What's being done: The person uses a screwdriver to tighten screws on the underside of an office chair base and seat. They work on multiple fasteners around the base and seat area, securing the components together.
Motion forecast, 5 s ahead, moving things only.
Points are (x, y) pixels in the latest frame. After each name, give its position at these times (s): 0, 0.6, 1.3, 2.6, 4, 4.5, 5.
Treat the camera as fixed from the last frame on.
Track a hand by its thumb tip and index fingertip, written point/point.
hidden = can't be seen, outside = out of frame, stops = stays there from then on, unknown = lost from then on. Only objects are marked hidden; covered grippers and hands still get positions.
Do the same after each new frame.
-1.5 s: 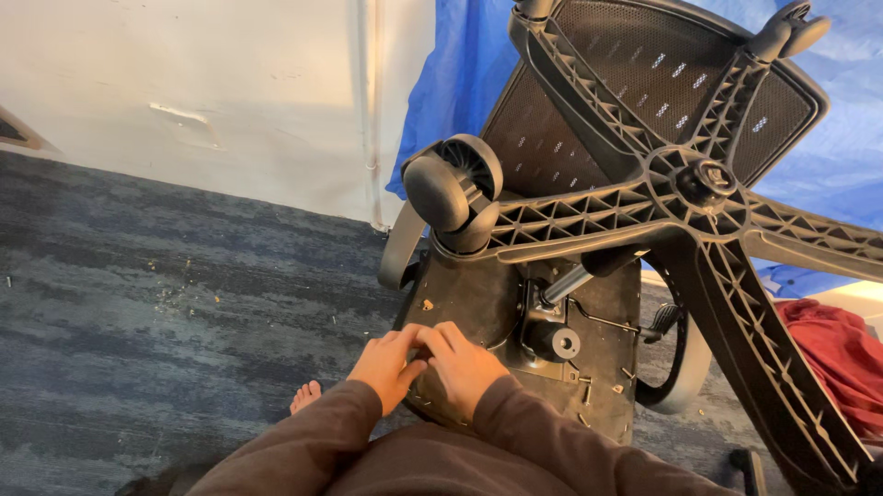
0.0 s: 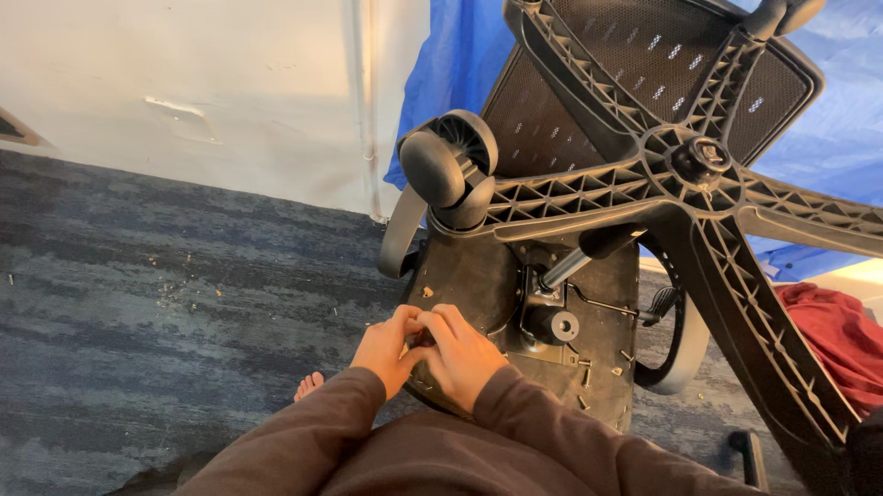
red and black screwdriver: (418, 338) (432, 341) (431, 332) (418, 333) (383, 297) (401, 243) (439, 296)
left hand: (428, 349)/(424, 318) (426, 358)/(430, 327) (428, 355)/(427, 321) (421, 342)/(426, 309) (401, 309)/(390, 308) (419, 254)/(406, 255) (459, 311)/(453, 309)
right hand: (422, 355)/(422, 320) (421, 354)/(431, 325) (422, 346)/(425, 320) (421, 353)/(421, 325) (505, 346)/(501, 324) (512, 349)/(517, 346) (491, 307)/(481, 308)

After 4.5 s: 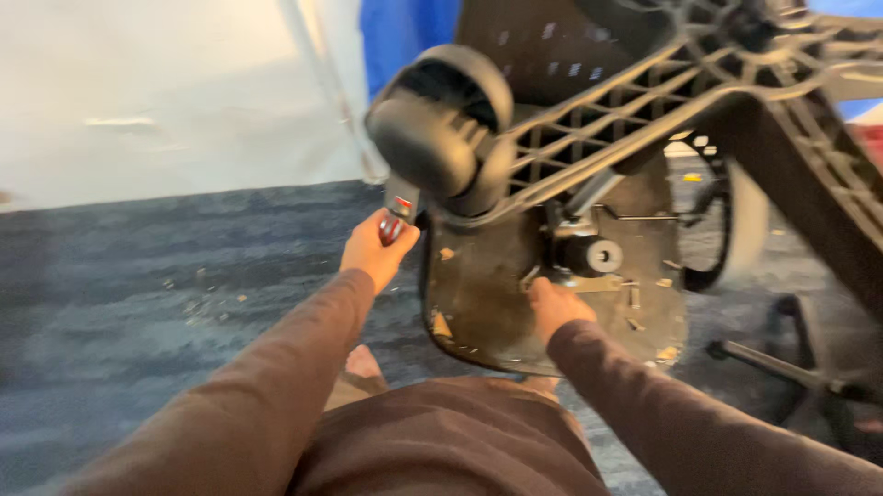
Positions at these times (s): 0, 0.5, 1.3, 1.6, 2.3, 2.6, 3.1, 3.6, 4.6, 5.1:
red and black screwdriver: (395, 223) (449, 269) (407, 266) (389, 238) (427, 302) (438, 312) (442, 313) (450, 303) (444, 300) (442, 299)
black five-leg chair base with casters: (742, 39) (742, 39) (771, 86) (748, 56) (691, 138) stops
small metal screw: (530, 278) hidden hidden hidden (412, 358) (412, 352) hidden hidden (424, 363) (432, 357)
left hand: (417, 230)/(403, 235) (474, 279)/(467, 278) (428, 277)/(416, 267) (405, 254)/(397, 250) (432, 323)/(430, 308) (440, 337)/(443, 321) (444, 337)/(446, 313) (456, 328)/(456, 303) (450, 325)/(447, 292) (450, 323)/(446, 291)
right hand: (535, 301)/(539, 298) (508, 268)/(497, 272) (622, 291)/(620, 287) (504, 311)/(504, 297) (484, 305)/(490, 301) (481, 304)/(483, 300) (472, 301)/(483, 301) (461, 303)/(469, 301) (457, 306)/(469, 299) (454, 301)/(466, 292)

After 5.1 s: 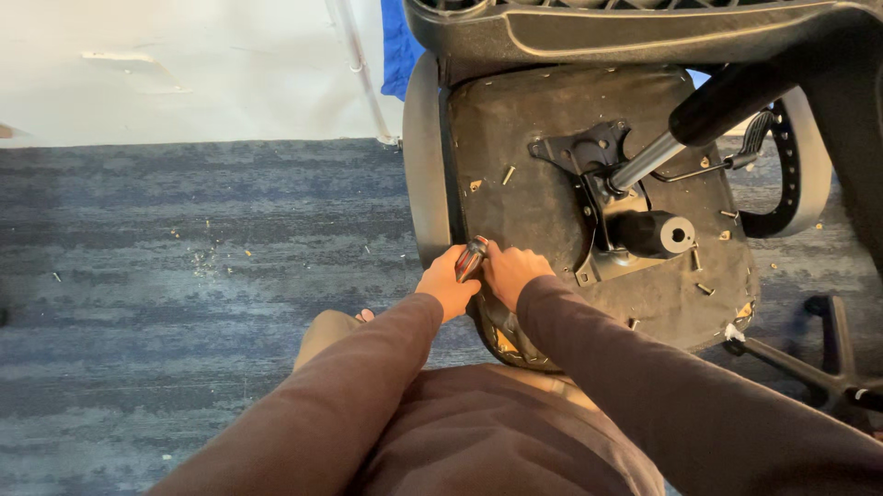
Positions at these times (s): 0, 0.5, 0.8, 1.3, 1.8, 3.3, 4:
left hand: (478, 284)/(474, 252) (475, 284)/(470, 252) (473, 285)/(467, 251) (470, 287)/(465, 257) (471, 288)/(466, 255) (467, 286)/(462, 253) (465, 290)/(464, 268)

